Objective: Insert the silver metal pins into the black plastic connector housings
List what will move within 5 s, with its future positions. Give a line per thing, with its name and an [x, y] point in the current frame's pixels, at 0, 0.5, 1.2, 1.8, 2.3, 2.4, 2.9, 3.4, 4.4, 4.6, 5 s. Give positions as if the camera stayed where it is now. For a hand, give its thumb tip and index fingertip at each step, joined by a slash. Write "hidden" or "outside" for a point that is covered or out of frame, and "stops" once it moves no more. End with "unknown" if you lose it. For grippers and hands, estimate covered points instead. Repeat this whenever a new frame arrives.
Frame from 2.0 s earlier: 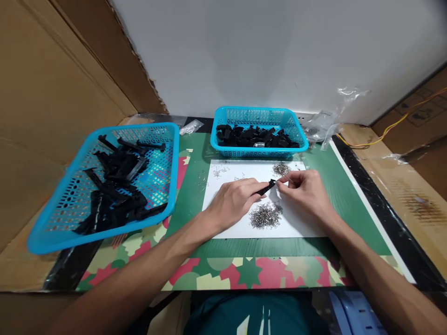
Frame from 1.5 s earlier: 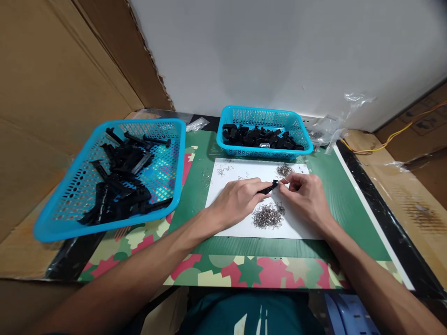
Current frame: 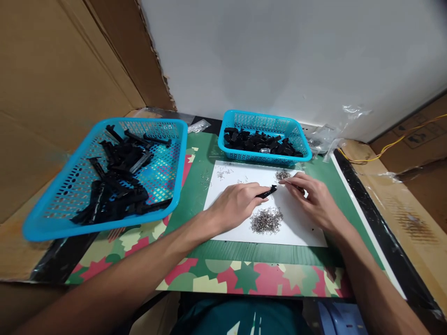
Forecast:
black plastic connector housing: [266, 193] [268, 195] [266, 192] [256, 177] [258, 172] [260, 172] [267, 178] [270, 183] [277, 191] [278, 188] [272, 191]
thin metal pick tool: [288, 184] [293, 177] [289, 178] hidden hidden hidden hidden [290, 204] [296, 201] [294, 197] [290, 188]
left hand: [262, 197]/[273, 189] [263, 200]/[276, 190] [262, 196]/[275, 189] [264, 181]/[266, 174] [262, 180]/[265, 172] [261, 182]/[263, 170] [263, 192]/[268, 174] [259, 191]/[267, 179] [265, 198]/[278, 190] [270, 197]/[275, 186] [265, 197]/[268, 189]
right hand: [288, 185]/[277, 184] [281, 178]/[280, 182] [280, 181]/[279, 186] [288, 178]/[280, 180] [273, 195]/[270, 194] [274, 195]/[270, 195] [279, 189]/[277, 191] [277, 196]/[271, 197] [279, 197]/[276, 195] [283, 192]/[277, 196] [279, 193]/[271, 188]

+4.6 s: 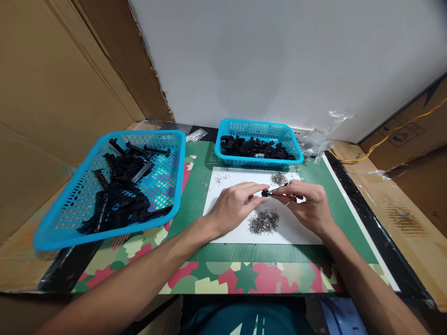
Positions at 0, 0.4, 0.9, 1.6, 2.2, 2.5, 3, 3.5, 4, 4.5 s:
black plastic connector housing: [273, 191] [268, 193] [266, 197] [265, 199] [263, 186] [239, 144] hidden hidden hidden hidden
thin metal pick tool: [288, 198] [284, 190] [280, 180] [278, 185] [297, 173] [303, 172] hidden hidden hidden hidden
left hand: [266, 199]/[271, 188] [262, 200]/[264, 192] [261, 204]/[262, 203] [263, 205]/[260, 206] [257, 193]/[260, 185] [244, 149]/[242, 141] [236, 140]/[238, 136] [191, 126]/[192, 126] [158, 160]/[157, 153] [155, 153]/[152, 152]
right hand: [278, 194]/[272, 198] [275, 195]/[267, 191] [276, 185]/[274, 190] [272, 190]/[271, 195] [292, 176]/[289, 178] [295, 177]/[293, 180] [291, 180]/[286, 187] [294, 181]/[283, 177] [300, 177]/[291, 175] [292, 184]/[289, 186]

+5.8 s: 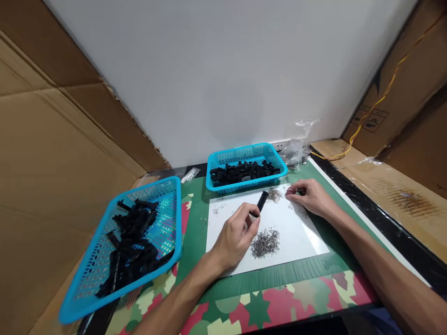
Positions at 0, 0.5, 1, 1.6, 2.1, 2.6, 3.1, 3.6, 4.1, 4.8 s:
black plastic connector housing: [260, 204] [262, 209] [266, 212] [262, 209] [261, 210] [266, 220] stops
left hand: [258, 219]/[259, 218] [265, 224]/[269, 223] [268, 229]/[269, 229] [264, 222]/[266, 223] [262, 220]/[266, 222] [268, 226]/[272, 217] [268, 226]/[274, 217] [269, 227]/[274, 215] [270, 228]/[273, 216] [271, 229]/[274, 221]
right hand: [288, 195]/[287, 197] [274, 212]/[273, 206] [266, 227]/[276, 225] [266, 220]/[268, 221] [269, 216]/[270, 220] [278, 211]/[279, 216] [277, 213]/[277, 216] [277, 213]/[280, 218] [282, 198]/[274, 198] [271, 202]/[276, 204]

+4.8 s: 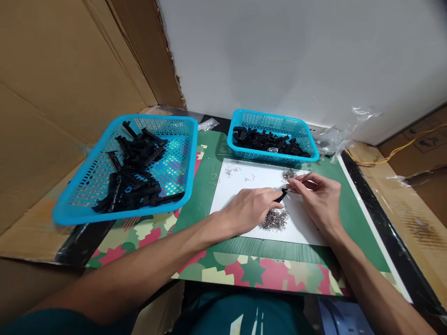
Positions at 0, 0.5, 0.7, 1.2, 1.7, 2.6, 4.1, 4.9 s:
black plastic connector housing: [279, 197] [280, 197] [280, 197] [293, 204] [300, 208] [264, 169] [270, 180] [278, 169]
thin metal pick tool: [302, 178] [300, 178] [300, 178] hidden hidden hidden hidden [297, 205]
left hand: [280, 204]/[284, 198] [279, 204]/[285, 197] [278, 203]/[285, 196] [294, 219]/[301, 207] [286, 225]/[307, 216] [268, 176]/[273, 170] [277, 183]/[273, 188] [279, 181]/[274, 162]
right hand: [291, 180]/[294, 184] [291, 181]/[294, 186] [290, 182]/[292, 187] [288, 172]/[282, 176] [253, 177]/[251, 177] [283, 177]/[285, 175] [281, 185]/[278, 188] [288, 184]/[283, 191]

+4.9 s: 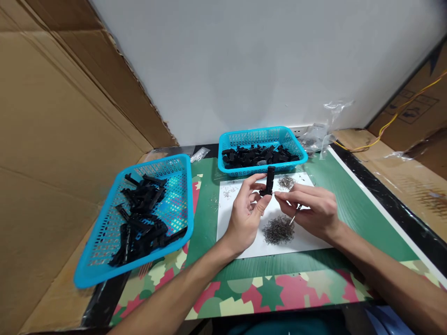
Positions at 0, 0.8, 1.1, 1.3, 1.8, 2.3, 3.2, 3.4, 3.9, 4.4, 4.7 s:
black plastic connector housing: [269, 183] [275, 187] [276, 191] [275, 193] [270, 198] [277, 200] [273, 204] [272, 203] [273, 201] [252, 168] [221, 147]
thin metal pick tool: [295, 215] [293, 211] hidden hidden hidden hidden [281, 187] [281, 186] [282, 184] hidden hidden
left hand: [272, 195]/[265, 177] [272, 199]/[275, 182] [268, 189]/[276, 187] [270, 190]/[279, 189] [274, 201]/[271, 197] [272, 208]/[272, 201] [271, 209]/[274, 204] [271, 208]/[273, 200] [268, 206]/[271, 199] [252, 172]/[247, 171] [224, 148]/[224, 145]
right hand: [282, 196]/[278, 204] [277, 200]/[274, 205] [273, 201]/[270, 197] [276, 199]/[272, 200] [275, 197]/[275, 200] [287, 186]/[277, 189] [271, 191]/[279, 197] [271, 193]/[277, 198] [273, 189]/[277, 193] [301, 167]/[295, 164] [294, 172]/[286, 169]

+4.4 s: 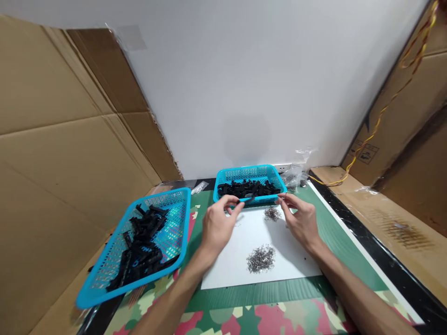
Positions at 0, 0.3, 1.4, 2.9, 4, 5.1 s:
black plastic connector housing: [242, 200] [219, 183] hidden hidden hidden hidden
left hand: [242, 204]/[238, 202] [221, 185]/[222, 182] [200, 187]/[201, 189] [144, 269]/[144, 267] [256, 228]/[251, 231] [253, 232]/[255, 224]
right hand: [280, 200]/[277, 197] [276, 204]/[270, 202] [290, 198]/[284, 199] [290, 209]/[292, 210] [264, 227]/[266, 227] [261, 229]/[263, 231]

